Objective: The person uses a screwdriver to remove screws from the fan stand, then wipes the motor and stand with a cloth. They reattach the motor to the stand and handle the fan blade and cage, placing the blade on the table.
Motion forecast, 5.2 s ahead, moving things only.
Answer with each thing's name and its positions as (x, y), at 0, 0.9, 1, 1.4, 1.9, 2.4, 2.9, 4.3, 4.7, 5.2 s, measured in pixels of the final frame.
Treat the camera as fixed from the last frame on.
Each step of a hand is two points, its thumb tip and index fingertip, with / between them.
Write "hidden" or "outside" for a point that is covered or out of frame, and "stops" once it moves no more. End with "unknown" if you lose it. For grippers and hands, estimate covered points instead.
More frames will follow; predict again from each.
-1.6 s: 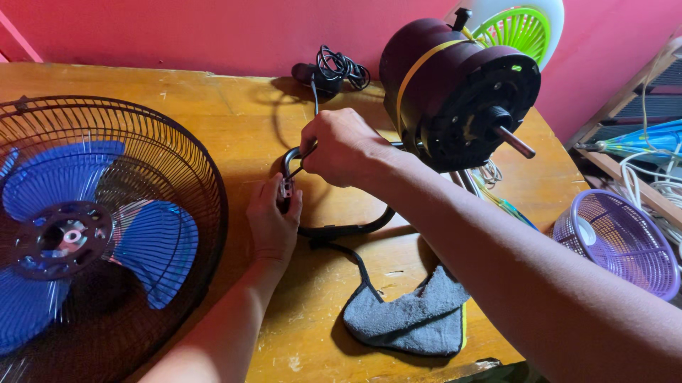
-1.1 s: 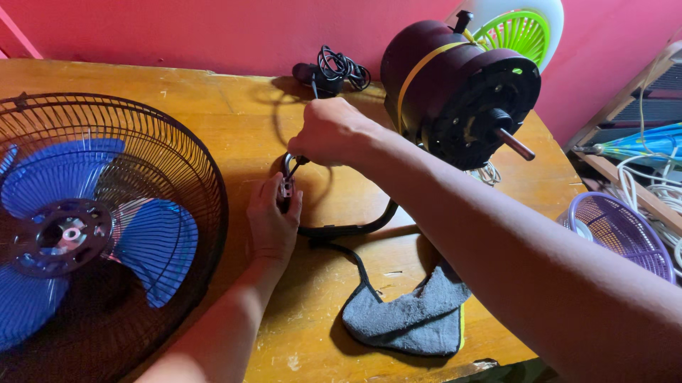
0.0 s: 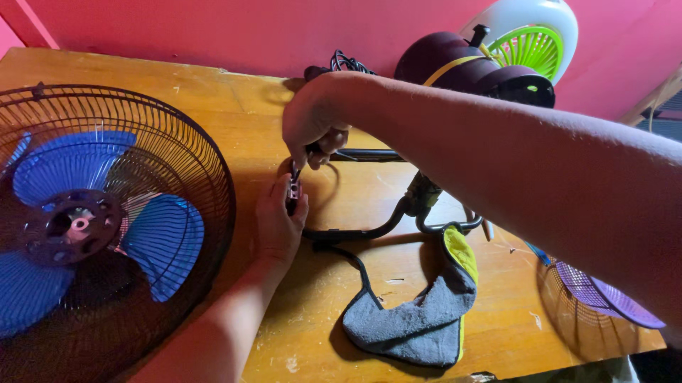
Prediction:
black-handled screwdriver: (308, 152) (298, 158) (299, 160) (295, 165) (310, 155) (299, 167) hidden (296, 173) (293, 168) (298, 166)
small metal bracket: (293, 193) (290, 188) (289, 191) (285, 188) (286, 186) (277, 187) (275, 189) (285, 192) stops
left hand: (302, 195)/(291, 176) (301, 193)/(287, 175) (301, 193)/(286, 174) (296, 189)/(288, 164) (299, 176)/(297, 171) (289, 184)/(285, 174) (292, 185)/(292, 178) (298, 198)/(287, 184) (298, 198)/(289, 183) (293, 180)/(289, 178)
right hand: (298, 162)/(312, 159) (301, 150)/(311, 147) (303, 148)/(308, 149) (298, 162)/(292, 145) (296, 164)/(312, 160) (307, 165)/(318, 147) (313, 154)/(305, 153) (303, 170)/(312, 152) (307, 153)/(305, 150) (298, 178)/(306, 150)

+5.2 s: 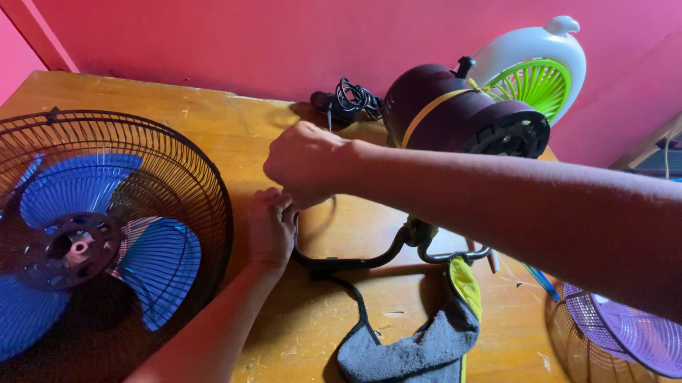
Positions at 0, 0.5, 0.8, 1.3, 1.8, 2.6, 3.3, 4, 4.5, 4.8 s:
black-handled screwdriver: (299, 195) (305, 192) (303, 194) (297, 196) (294, 198) (295, 193) (294, 199) (293, 195) (304, 181) (311, 173)
left hand: (295, 206)/(291, 204) (302, 208)/(292, 193) (301, 221)/(292, 211) (299, 225)/(291, 216) (304, 214)/(290, 213) (303, 222)/(290, 217) (305, 220)/(292, 212) (301, 215)/(286, 213) stops
right hand: (297, 207)/(307, 180) (311, 190)/(323, 187) (314, 191)/(329, 180) (321, 178)/(319, 180) (312, 197)/(308, 189) (306, 191)/(316, 175) (297, 179)/(302, 175) (307, 187)/(306, 179) (294, 187)/(309, 181) (304, 181)/(309, 180)

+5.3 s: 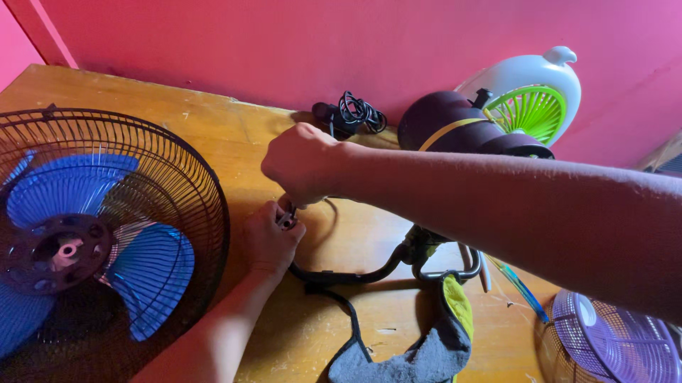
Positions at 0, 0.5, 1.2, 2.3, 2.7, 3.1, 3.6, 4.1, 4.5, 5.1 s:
black-handled screwdriver: (293, 209) (304, 207) (305, 206) (309, 209) (314, 208) (321, 204) (340, 207) (365, 211) (392, 216) (425, 345)
small metal bracket: (286, 220) (287, 222) (286, 219) (278, 219) (284, 212) (288, 207) (288, 210) (289, 216) (288, 212) (280, 236)
left hand: (299, 226)/(284, 223) (300, 224)/(285, 224) (300, 221)/(284, 222) (294, 216)/(288, 207) (297, 216)/(290, 208) (294, 213)/(288, 209) (296, 218)/(293, 210) (295, 214)/(297, 209) (290, 208)/(290, 201) (283, 225)/(289, 219)
right hand: (302, 202)/(304, 184) (304, 190)/(315, 187) (303, 188)/(308, 182) (296, 189)/(296, 184) (297, 186)/(295, 184) (300, 170)/(287, 149) (285, 171)/(297, 144) (291, 203)/(293, 184) (349, 217)/(356, 201) (411, 333)/(421, 324)

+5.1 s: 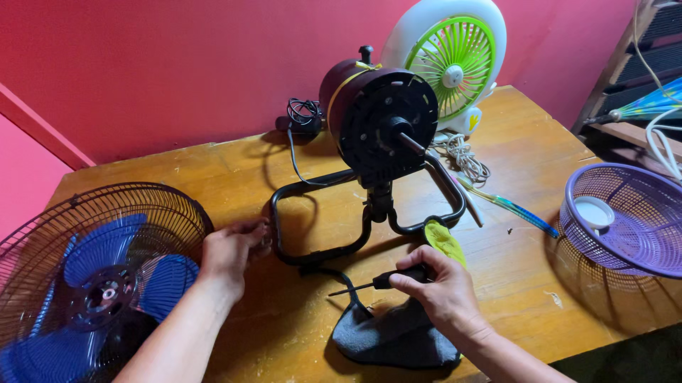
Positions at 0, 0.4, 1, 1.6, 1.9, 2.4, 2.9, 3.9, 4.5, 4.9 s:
black-handled screwdriver: (386, 281) (393, 293) (455, 302) stops
small metal bracket: (263, 238) (279, 274) (404, 272) (461, 276) (471, 271) (494, 267) (478, 258) (440, 252) (573, 188) (626, 245)
tiny screw: hidden hidden hidden hidden hidden (511, 258) (493, 247) (496, 219) (509, 220) (509, 220)
left hand: (262, 229)/(266, 222) (277, 264)/(280, 258) (388, 265)/(391, 259) (451, 261)/(450, 258) (463, 256)/(460, 252) (484, 259)/(472, 248) (476, 258)/(470, 247) (435, 254)/(431, 242) (449, 250)/(444, 237) (442, 266)/(431, 251)
right hand: (392, 280)/(401, 269) (401, 296)/(405, 278) (418, 271)/(417, 259) (467, 264)/(467, 257) (481, 260)/(481, 257) (507, 259)/(515, 254) (497, 245)/(492, 251) (494, 216)/(496, 217) (567, 196)/(565, 198) (626, 245)/(635, 238)

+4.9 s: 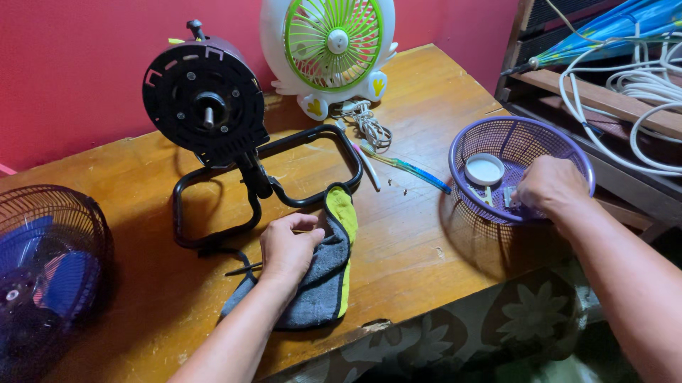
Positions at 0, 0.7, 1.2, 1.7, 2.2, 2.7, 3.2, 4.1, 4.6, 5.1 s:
black-handled screwdriver: (259, 266) (273, 261) (292, 239) (545, 172) (519, 185) (521, 191) (523, 197) stops
grey and yellow cloth: (320, 271) (320, 271) (320, 271) (320, 271) (320, 271) (320, 271) (320, 271) (284, 285) (289, 249) (221, 289)
left hand: (321, 234)/(314, 221) (275, 264)/(279, 249) (292, 240)/(305, 219) (333, 256)/(334, 209) (324, 258)/(329, 232) (301, 250)/(303, 234) (260, 262)/(257, 249) (245, 259)/(242, 241) (205, 250)/(182, 222) (192, 271)/(162, 237)
right hand: (512, 196)/(522, 189) (317, 254)/(339, 219) (312, 247)/(308, 222) (539, 179)/(560, 179) (530, 197)/(544, 201) (465, 169)/(465, 166) (403, 194)/(415, 184) (301, 256)/(295, 232) (304, 220)/(293, 200) (206, 258)/(185, 231)

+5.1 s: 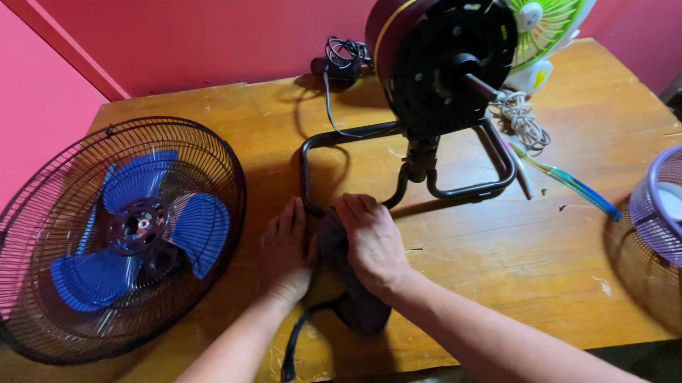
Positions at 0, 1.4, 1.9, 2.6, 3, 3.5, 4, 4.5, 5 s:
grey and yellow cloth: (346, 266) (381, 247) (446, 236) (476, 229) (476, 225) (489, 228) (488, 229) (478, 186) (550, 256)
black fan motor on stand: (443, 66) (443, 66) (443, 66) (441, 68) (442, 64) (436, 67) (439, 70) (465, 77) (520, 130)
left hand: (319, 241)/(297, 200) (320, 240)/(298, 205) (375, 120)/(357, 99) outside/(450, 35) outside/(448, 38) outside/(434, 38) outside/(441, 44) outside/(455, 48) (620, 158)/(520, 115)
right hand: (354, 234)/(337, 201) (389, 234)/(365, 204) (440, 204)/(444, 170) (482, 203)/(483, 177) (485, 199)/(482, 174) (502, 204)/(490, 173) (496, 202)/(486, 176) (514, 137)/(498, 146) (592, 159)/(536, 153)

